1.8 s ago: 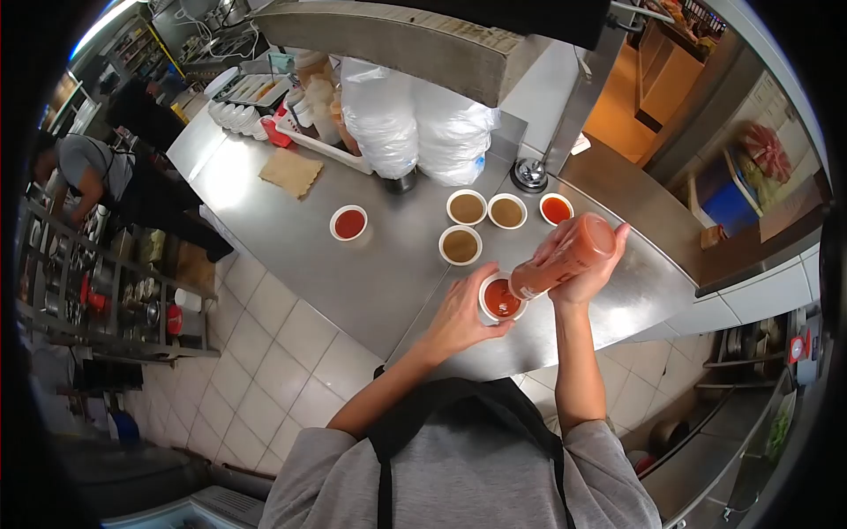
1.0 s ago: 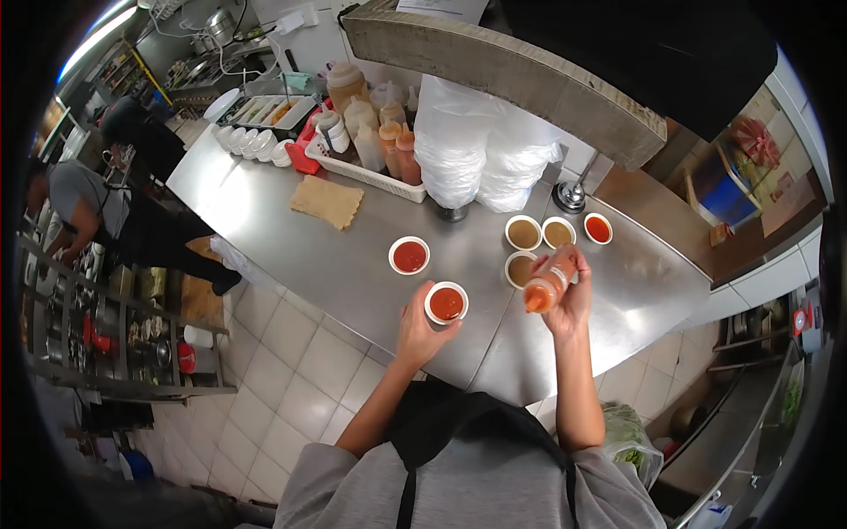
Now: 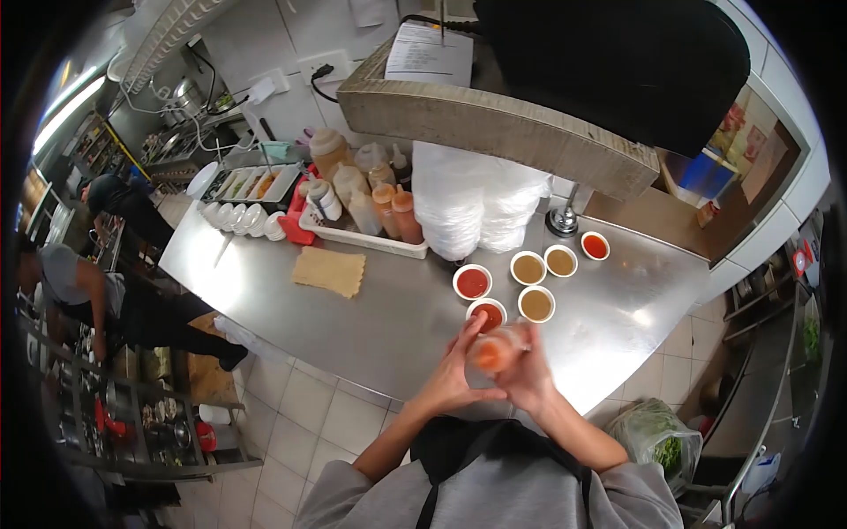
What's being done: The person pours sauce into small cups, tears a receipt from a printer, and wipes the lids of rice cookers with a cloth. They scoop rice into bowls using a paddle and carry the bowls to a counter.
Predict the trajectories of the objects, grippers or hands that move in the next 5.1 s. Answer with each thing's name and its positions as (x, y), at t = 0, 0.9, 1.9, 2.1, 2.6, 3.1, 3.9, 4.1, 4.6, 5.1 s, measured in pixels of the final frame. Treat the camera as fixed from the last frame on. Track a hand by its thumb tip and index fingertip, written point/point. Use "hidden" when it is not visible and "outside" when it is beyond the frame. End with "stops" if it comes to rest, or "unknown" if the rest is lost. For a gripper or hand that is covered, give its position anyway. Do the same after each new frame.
red sauce squeeze bottle: (500, 349) (368, 265) stops
long paper receipt: hidden hidden outside hidden hidden outside (400, 442) (390, 437) (497, 407) (534, 366)
left hand: (505, 396)/(479, 320) (365, 278)/(321, 263) outside unknown
right hand: (537, 319)/(497, 327) outside unknown

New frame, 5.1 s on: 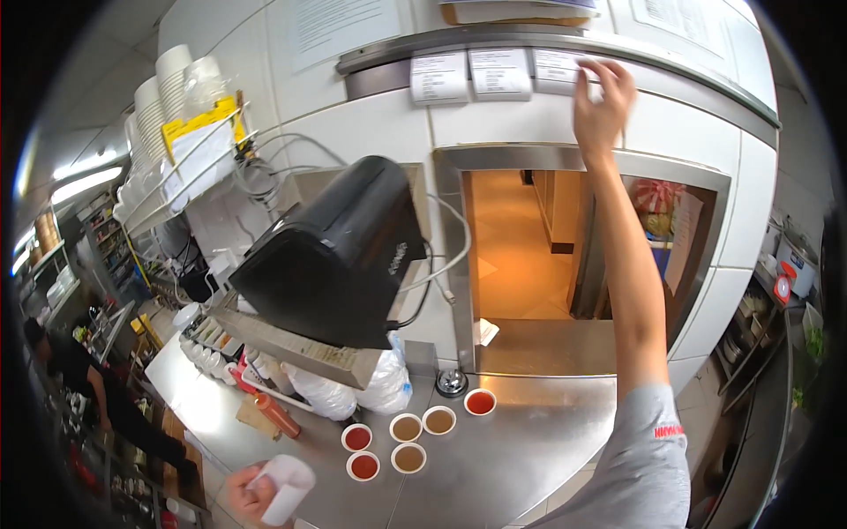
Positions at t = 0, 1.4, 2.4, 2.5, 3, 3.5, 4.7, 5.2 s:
long paper receipt: (285, 484) (136, 422) (148, 324) (152, 303) (176, 240) (162, 194) hidden hidden
left hand: (256, 477)/(250, 470) (128, 419)/(133, 416) (139, 334)/(143, 332) (148, 331)/(152, 329) (163, 341)/(166, 341) (164, 345)/(165, 345) (129, 432)/(129, 437) (205, 411)/(213, 394)
right hand: (582, 72)/(582, 63) (139, 422)/(140, 424) (148, 330)/(149, 319) (152, 309)/(153, 298) (176, 246)/(174, 235) (160, 197)/(161, 190) (134, 404)/(141, 412) outside

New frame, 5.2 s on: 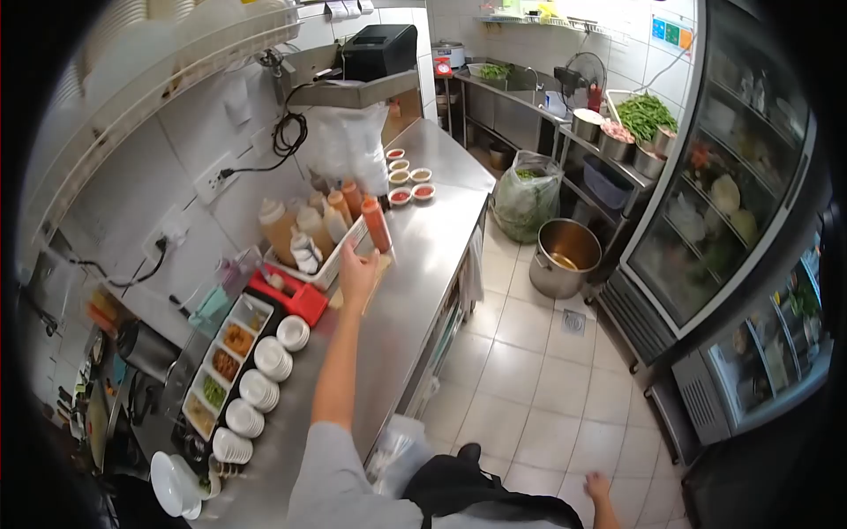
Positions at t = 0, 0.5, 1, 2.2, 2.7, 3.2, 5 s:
red sauce squeeze bottle: (376, 225) (347, 210) (320, 196) hidden hidden hidden hidden

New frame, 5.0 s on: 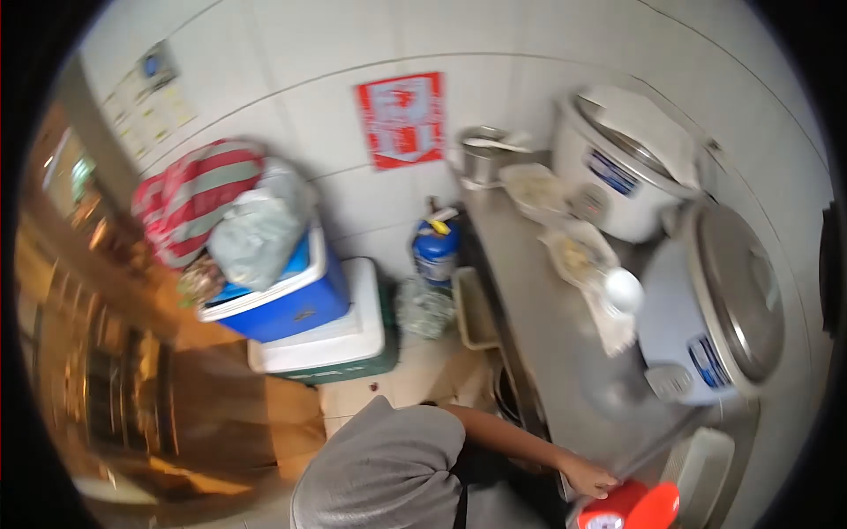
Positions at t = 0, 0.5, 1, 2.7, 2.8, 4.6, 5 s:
red kitchen scale: (625, 509) hidden hidden (646, 495) stops
small white bowl: (622, 290) (622, 288) (623, 290) (551, 177) (542, 209) hidden (544, 260)
white cloth: (646, 130) (646, 130) (646, 130) (572, 229) (623, 261) hidden (762, 253)
left hand: (595, 488)/(609, 477) (465, 394)/(477, 389) (516, 320)/(529, 322) (544, 198)/(558, 176) (530, 207)/(548, 208) unknown
right hand: (678, 503)/(681, 490) (610, 315)/(621, 300) (608, 310)/(619, 314) (576, 201)/(580, 197) (650, 246)/(658, 231) unknown

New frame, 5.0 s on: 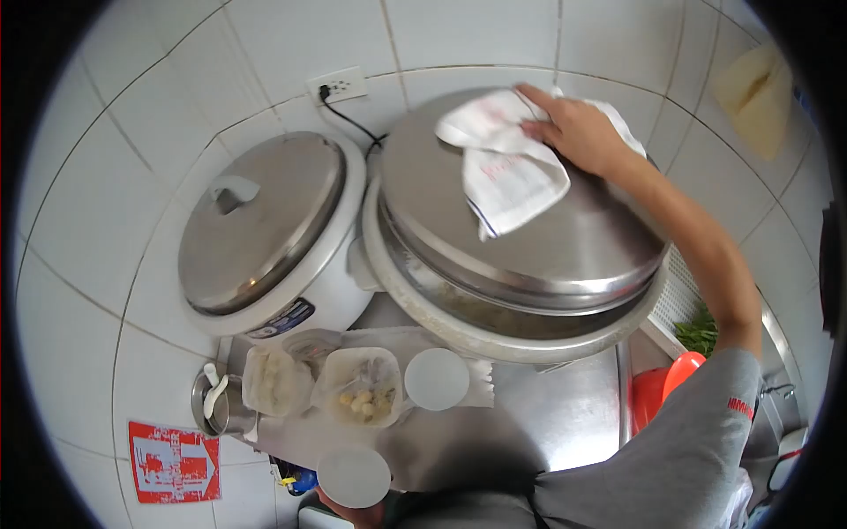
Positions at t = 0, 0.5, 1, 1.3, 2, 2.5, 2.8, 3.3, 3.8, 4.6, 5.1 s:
small white bowl: (353, 476) (336, 480) (319, 486) (314, 496) (281, 500) (313, 482) (291, 480) (280, 463) (329, 449) (338, 466) (315, 476)
white cloth: (513, 159) (502, 165) (495, 179) (359, 261) (508, 179) (315, 95) (210, 170) (202, 185) (211, 174) stops
steel rice cooker lid: (523, 198) (506, 209) (504, 215) (504, 215) (504, 215) (340, 152) (244, 213) (224, 216) stops
white rice paddle: (214, 395) (214, 395) (214, 395) (213, 396) (500, 126) (326, 17) (186, 166) (170, 163) (564, 197) (566, 179) (480, 122)
left hand: (322, 488)/(328, 462) (297, 490)/(316, 462) (290, 492)/(309, 472) (284, 505)/(302, 480) (260, 505)/(268, 476) (286, 480)/(303, 454) (265, 480)/(273, 448) (257, 456)/(269, 428) (303, 441)/(326, 413) (311, 461)/(337, 431) (286, 481)/(305, 450)
right hand: (530, 125)/(523, 87) (527, 138)/(520, 97) (519, 141)/(504, 100) (206, 395)/(203, 387) (527, 143)/(515, 115) (337, 49)/(343, 24) (198, 169)/(188, 148) (188, 165)/(195, 151) (574, 214)/(583, 222) (571, 198)/(580, 209) (474, 154)/(486, 174)

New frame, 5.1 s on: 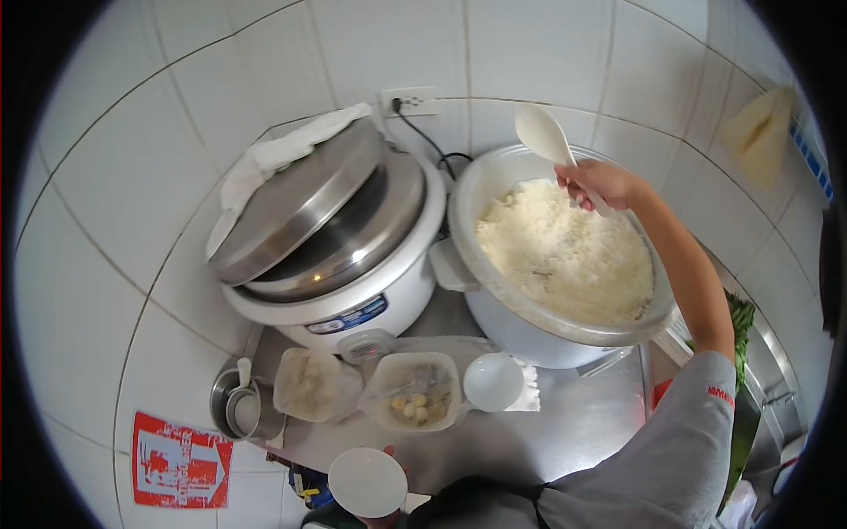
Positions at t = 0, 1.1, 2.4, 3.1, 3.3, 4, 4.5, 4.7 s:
small white bowl: (367, 481) (291, 496) (384, 505) (373, 515) (370, 510) (324, 513) (306, 512) (315, 520)
white cloth: (271, 161) (271, 161) (556, 188) (572, 184) stops
steel rice cooker lid: (294, 201) (294, 201) (578, 235) (578, 228) stops
white rice paddle: (556, 152) (270, 106) (585, 161) (687, 127) (740, 251) outside (280, 170) (283, 159)
left hand: (333, 488)/(356, 454) (262, 501)/(271, 469) (353, 516)/(363, 474) (343, 527)/(355, 487) (345, 522)/(354, 482) (296, 519)/(310, 487) (277, 517)/(290, 487) outside/(293, 501)
right hand: (559, 177)/(565, 195) (288, 125)/(280, 107) (605, 188)/(584, 146) (667, 149)/(643, 141) (739, 261)/(710, 309) outside (296, 187)/(305, 170) (299, 174)/(300, 157)

